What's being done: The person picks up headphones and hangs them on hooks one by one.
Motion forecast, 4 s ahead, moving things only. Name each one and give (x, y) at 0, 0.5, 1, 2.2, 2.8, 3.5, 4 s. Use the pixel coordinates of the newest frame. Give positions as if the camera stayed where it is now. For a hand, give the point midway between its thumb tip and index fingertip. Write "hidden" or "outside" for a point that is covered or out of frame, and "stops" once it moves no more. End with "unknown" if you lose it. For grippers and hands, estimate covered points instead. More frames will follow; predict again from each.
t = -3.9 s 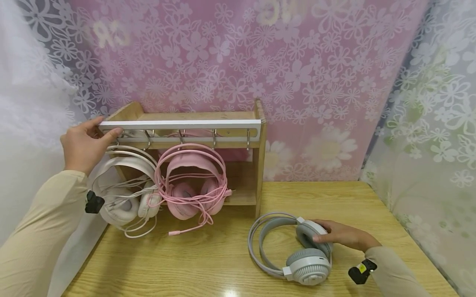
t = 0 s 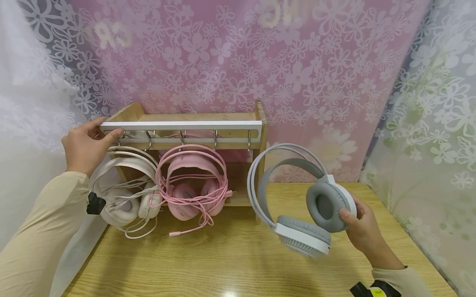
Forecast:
gray and white headphones: hidden hidden hidden (259, 197) (250, 195) stops

